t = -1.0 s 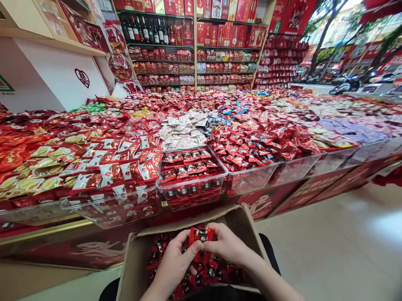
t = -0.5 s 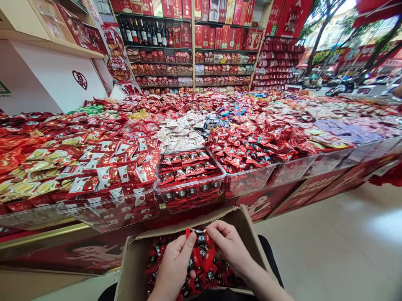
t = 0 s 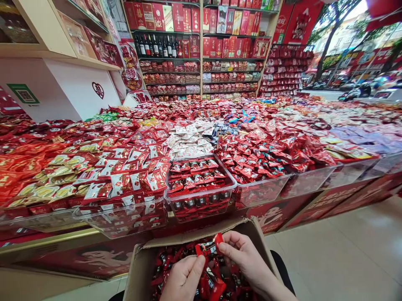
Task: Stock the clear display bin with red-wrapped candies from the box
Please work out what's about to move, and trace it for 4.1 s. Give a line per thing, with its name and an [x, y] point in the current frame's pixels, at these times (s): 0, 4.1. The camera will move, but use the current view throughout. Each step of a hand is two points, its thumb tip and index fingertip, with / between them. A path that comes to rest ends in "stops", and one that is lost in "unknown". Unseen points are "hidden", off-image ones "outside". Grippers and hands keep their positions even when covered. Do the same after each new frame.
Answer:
right hand: [219, 243]/[220, 249] [184, 231]/[186, 225]

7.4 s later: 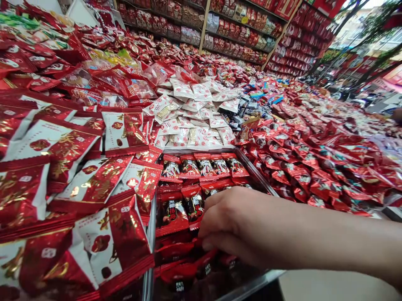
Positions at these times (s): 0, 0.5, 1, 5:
red and black wrapped candy: [193, 205] [202, 225] hidden hidden
right hand: [213, 240]/[216, 259] [219, 246]/[209, 237] unknown

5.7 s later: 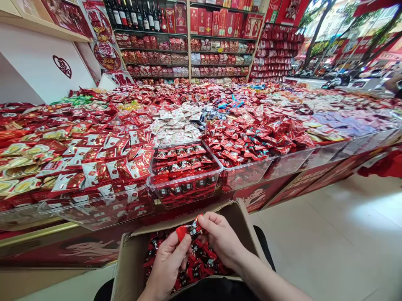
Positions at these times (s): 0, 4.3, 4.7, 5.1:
red and black wrapped candy: hidden [192, 159] [186, 152] [194, 184]
left hand: [192, 236]/[195, 237] [184, 170]/[184, 175] [179, 145]/[183, 146] [197, 183]/[194, 171]
right hand: [199, 217]/[203, 228] [201, 163]/[201, 169] [193, 157]/[194, 159] [196, 181]/[203, 185]

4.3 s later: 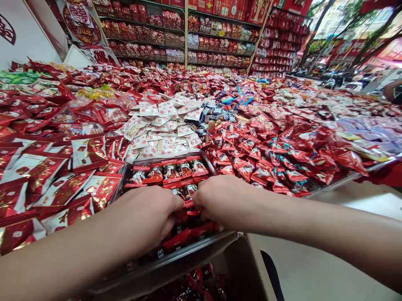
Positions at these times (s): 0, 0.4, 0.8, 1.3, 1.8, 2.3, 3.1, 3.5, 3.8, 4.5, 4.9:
red and black wrapped candy: [189, 194] [179, 226] hidden hidden [220, 204] [203, 188] [201, 193] hidden hidden hidden hidden
left hand: [174, 216]/[174, 225] [159, 214]/[173, 197] unknown
right hand: [205, 204]/[205, 213] [198, 255]/[198, 241] unknown

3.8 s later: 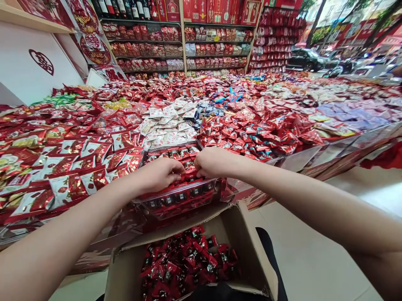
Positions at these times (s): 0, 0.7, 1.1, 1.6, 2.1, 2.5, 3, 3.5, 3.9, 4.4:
red and black wrapped candy: hidden hidden hidden hidden hidden hidden hidden [200, 272] [184, 242] [177, 252]
red and black wrapped candy: hidden hidden hidden hidden hidden hidden hidden hidden [177, 269] [162, 273]
left hand: [181, 177]/[186, 178] [167, 189]/[171, 185] [170, 186]/[172, 186] [175, 182]/[172, 184] [177, 183]/[175, 187] [148, 251]/[163, 236] unknown
right hand: [199, 173]/[198, 170] [201, 176]/[200, 173] [200, 175]/[199, 174] [199, 175]/[199, 173] [202, 177]/[199, 175] [206, 196]/[202, 199] unknown

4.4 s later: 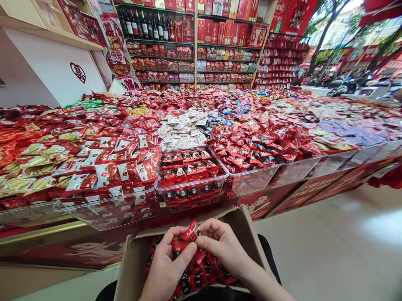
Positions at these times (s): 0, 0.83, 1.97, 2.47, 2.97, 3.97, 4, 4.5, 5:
red and black wrapped candy: [192, 232] [197, 234] [178, 164] [170, 172] [162, 174] hidden hidden hidden hidden
red and black wrapped candy: [180, 247] [180, 258] hidden hidden [154, 257] [167, 239] [167, 241] [184, 164] [180, 170]
left hand: [197, 243]/[190, 233] [189, 248]/[183, 262] unknown
right hand: [198, 242]/[198, 235] [199, 229]/[205, 232] [183, 170]/[182, 172] [173, 178]/[172, 178] [171, 172]/[168, 174] [179, 252]/[168, 247] [179, 253]/[170, 249] [185, 167]/[185, 167] [185, 174]/[180, 175]

